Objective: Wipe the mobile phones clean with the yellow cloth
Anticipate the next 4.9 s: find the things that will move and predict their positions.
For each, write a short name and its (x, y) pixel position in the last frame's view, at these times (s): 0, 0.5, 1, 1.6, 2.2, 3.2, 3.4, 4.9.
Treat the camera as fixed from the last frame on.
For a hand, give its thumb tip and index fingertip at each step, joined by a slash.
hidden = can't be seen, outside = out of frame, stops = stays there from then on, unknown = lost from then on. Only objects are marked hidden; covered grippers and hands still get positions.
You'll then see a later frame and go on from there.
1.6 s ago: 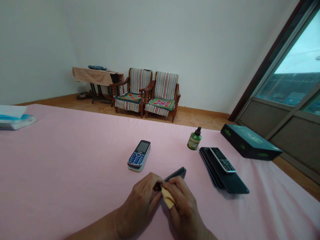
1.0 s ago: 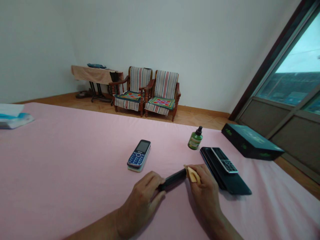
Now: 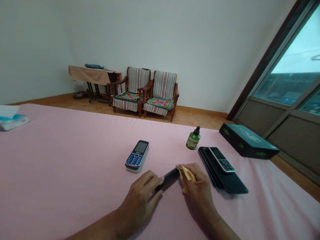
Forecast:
yellow cloth: (186, 175) (187, 173) (185, 173) (186, 176) (185, 175) (188, 176) (187, 177) (175, 190)
small black touchscreen phone: (168, 179) (169, 178) (168, 177) (167, 175) (168, 172) (172, 180) (173, 184) (170, 183)
left hand: (160, 190)/(167, 185) (160, 190)/(166, 186) (158, 188)/(165, 183) (158, 184)/(161, 177) (163, 180)/(161, 174) (166, 197)/(174, 180) (170, 203)/(175, 190) (162, 197)/(166, 199)
right hand: (183, 171)/(178, 169) (184, 166)/(179, 166) (186, 176)/(184, 181) (182, 171)/(181, 177) (184, 166)/(180, 167) (184, 165)/(182, 171) (183, 166)/(182, 175) (179, 193)/(166, 182)

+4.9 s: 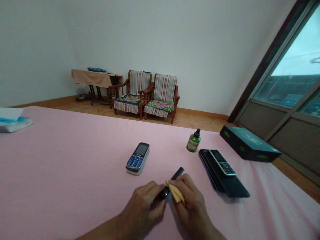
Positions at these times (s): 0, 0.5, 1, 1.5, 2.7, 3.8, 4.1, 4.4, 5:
yellow cloth: (175, 193) (178, 190) (172, 201) (183, 191) (182, 202) (184, 181) (181, 175) (178, 172) (179, 204)
left hand: (162, 200)/(166, 202) (163, 200)/(168, 200) (163, 200)/(165, 202) (161, 193)/(169, 184) (167, 194)/(166, 185) (166, 209)/(168, 210) (166, 209)/(168, 210) (167, 211)/(170, 210) (168, 208)/(168, 212)
right hand: (179, 196)/(167, 185) (180, 193)/(168, 181) (177, 205)/(163, 190) (179, 186)/(173, 180) (184, 201)/(171, 189) (182, 174)/(179, 176) (177, 170)/(177, 173) (177, 171)/(174, 176) (179, 206)/(169, 207)

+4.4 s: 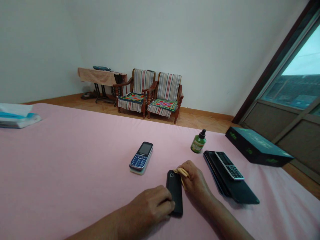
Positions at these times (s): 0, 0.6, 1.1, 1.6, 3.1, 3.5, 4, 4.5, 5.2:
yellow cloth: (182, 173) (183, 206) (176, 174) (175, 172) (173, 181) (174, 198) (179, 210) (173, 209) (170, 211)
small black touchscreen phone: (174, 192) (174, 189) (174, 193) (174, 193) (174, 193) (173, 190) (173, 189) (172, 186) (173, 179)
left hand: (171, 213)/(174, 212) (172, 210)/(172, 214) (172, 210)/(173, 215) (172, 210)/(173, 216) (171, 215)/(174, 214) (168, 215)/(170, 197) (170, 219)/(175, 186) (170, 217)/(178, 188) (169, 214)/(179, 190)
right hand: (181, 172)/(178, 177) (183, 209)/(173, 209) (181, 178)/(173, 181) (179, 176)/(172, 178) (177, 183)/(166, 179) (178, 199)/(165, 198) (177, 209)/(172, 216) (170, 210)/(170, 216) (167, 209)/(165, 214)

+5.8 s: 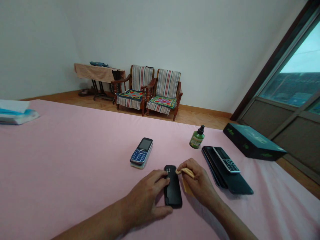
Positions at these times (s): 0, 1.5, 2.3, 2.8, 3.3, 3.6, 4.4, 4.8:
yellow cloth: (186, 175) (183, 200) (185, 173) (178, 174) (166, 198) (189, 181) (186, 181) (200, 173)
small black touchscreen phone: (173, 187) (172, 185) (169, 176) (170, 178) (174, 176) (170, 176) (176, 167) (186, 172)
left hand: (168, 213)/(173, 182) (169, 214)/(174, 182) (165, 195)/(172, 178) (163, 193)/(174, 177) (162, 192)/(169, 173) (161, 181)/(163, 176) (174, 190)/(171, 173) (167, 198)/(173, 176)
right hand: (184, 174)/(178, 173) (182, 202)/(174, 201) (180, 171)/(175, 170) (179, 175)/(171, 174) (169, 200)/(159, 194) (187, 176)/(185, 181) (177, 171)/(176, 182) (193, 169)/(197, 178)

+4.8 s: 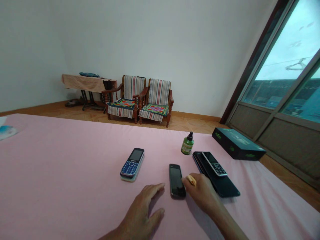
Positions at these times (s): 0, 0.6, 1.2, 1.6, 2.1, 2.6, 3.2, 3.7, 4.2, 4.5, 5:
yellow cloth: (191, 180) (218, 166) (183, 177) (178, 179) (195, 192) (208, 186) (212, 185) (189, 199) (185, 200) stops
small black touchscreen phone: (177, 181) (174, 183) (174, 183) (174, 183) (174, 183) (184, 189) (194, 186) hidden hidden hidden hidden
silver and black keypad phone: (214, 164) (211, 161) (178, 172) (176, 173) (177, 179) (184, 175) (194, 172) stops
blue keypad phone: (133, 163) (133, 163) (133, 163) (133, 163) (133, 163) (133, 163) (133, 163) (133, 163) (132, 163) (142, 174) (157, 200)
left hand: (160, 212)/(165, 187) (159, 210)/(167, 194) (161, 210)/(167, 196) (161, 210)/(168, 198) (164, 209)/(169, 180) (180, 194)/(185, 168) (193, 189)/(196, 170) (138, 171)/(135, 151) (130, 170)/(129, 152) (137, 185)/(139, 162) (152, 234)/(155, 206)
right hand: (185, 177)/(189, 186) (211, 164)/(218, 168) (178, 174)/(184, 179) (176, 177)/(181, 180) (187, 190)/(187, 195) (199, 180)/(197, 179) (205, 177)/(203, 175) (185, 193)/(186, 199) (179, 195)/(183, 202) unknown

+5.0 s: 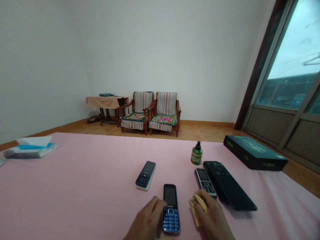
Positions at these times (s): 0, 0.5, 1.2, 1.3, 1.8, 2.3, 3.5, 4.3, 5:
yellow cloth: (197, 207) (176, 181) (173, 202) (173, 207) (175, 221) (174, 188) (171, 208) stops
left hand: outside/(168, 213) outside/(170, 223) outside/(171, 223) (168, 239)/(172, 222) (171, 237)/(172, 216) (169, 237)/(173, 212) (169, 236)/(170, 196) stops
right hand: (194, 199)/(194, 205) (174, 181)/(174, 185) (176, 210)/(168, 211) (175, 214)/(168, 216) (175, 226)/(171, 229) (176, 190)/(168, 191) (175, 212)/(165, 215) (178, 216)/(167, 214) (177, 215)/(166, 214)

